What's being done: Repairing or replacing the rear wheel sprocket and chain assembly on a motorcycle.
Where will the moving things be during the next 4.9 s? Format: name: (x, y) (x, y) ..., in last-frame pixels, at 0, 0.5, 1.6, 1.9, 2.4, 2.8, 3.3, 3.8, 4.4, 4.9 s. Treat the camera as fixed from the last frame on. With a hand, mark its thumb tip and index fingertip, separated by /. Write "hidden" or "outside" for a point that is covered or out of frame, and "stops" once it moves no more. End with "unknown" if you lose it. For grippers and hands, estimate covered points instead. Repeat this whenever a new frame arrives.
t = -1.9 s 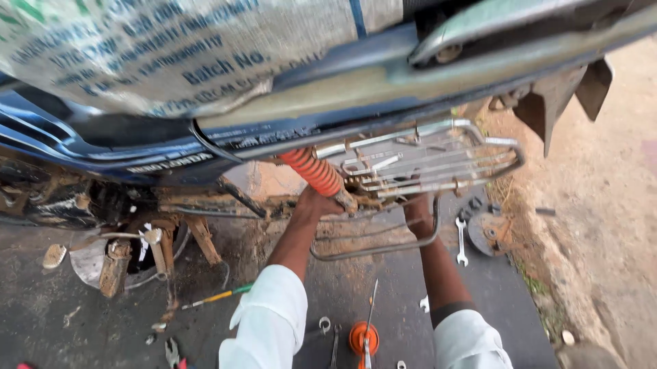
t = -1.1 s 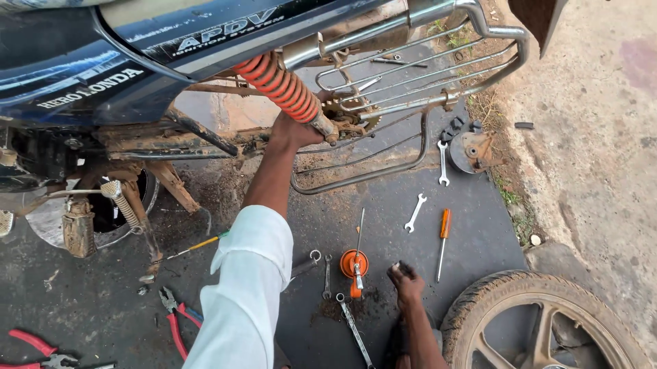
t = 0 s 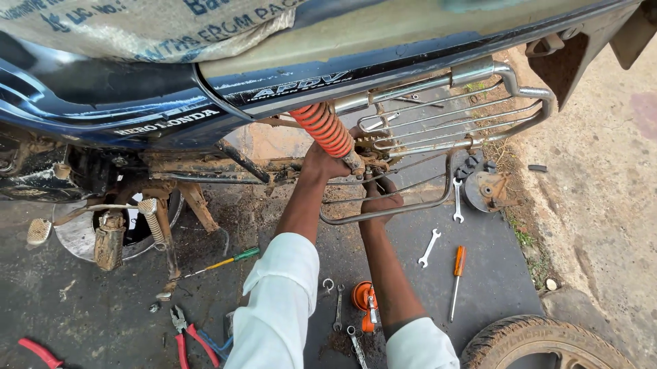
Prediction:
right hand: (368, 176)/(373, 175) (365, 175)/(374, 172) (368, 171)/(367, 176) (380, 168)/(360, 178) (375, 169)/(368, 183) (375, 166)/(363, 180) (375, 167)/(365, 184) (375, 167)/(366, 180) (374, 165)/(362, 180) (377, 164)/(361, 176)

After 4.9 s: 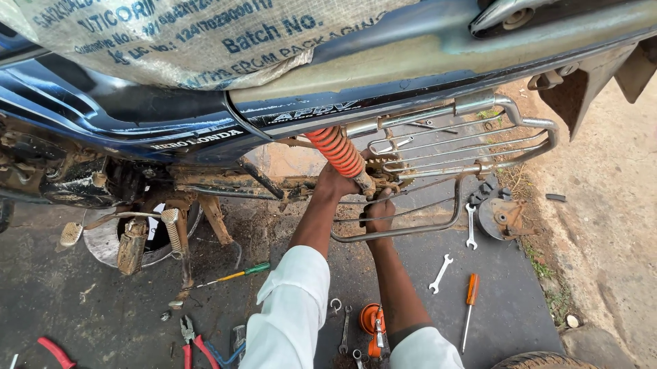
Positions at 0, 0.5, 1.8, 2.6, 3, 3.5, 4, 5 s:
left hand: (365, 180)/(364, 153) (360, 181)/(354, 160) (358, 180)/(356, 155) (352, 197)/(347, 175) (356, 194)/(351, 171) (343, 188)/(339, 174) (340, 177)/(343, 171) (346, 177)/(346, 167)
right hand: (387, 187)/(372, 198) (381, 189)/(373, 192) (373, 186)/(384, 190) (391, 203)/(403, 177) (388, 200)/(402, 178) (388, 192)/(397, 182) (393, 190)/(407, 188) (387, 199)/(397, 190)

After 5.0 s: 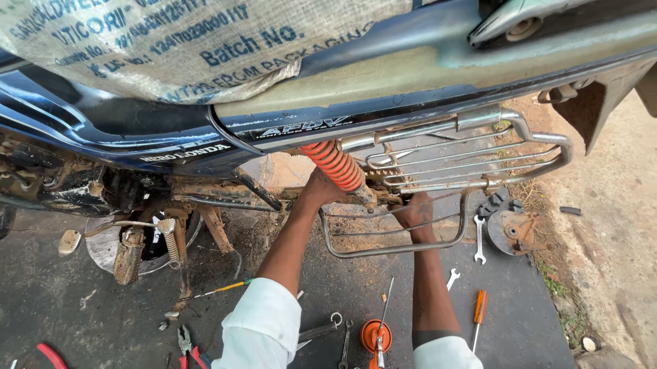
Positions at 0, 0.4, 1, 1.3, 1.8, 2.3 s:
left hand: (350, 181)/(350, 171) (349, 190)/(344, 172) (344, 183)/(342, 178) (340, 184)/(339, 176) (340, 210)/(336, 183) outside
right hand: (393, 203)/(402, 195) (385, 200)/(398, 187) (392, 188)/(400, 188) (387, 191)/(397, 187) (392, 225)/(411, 222) (406, 226)/(418, 214)

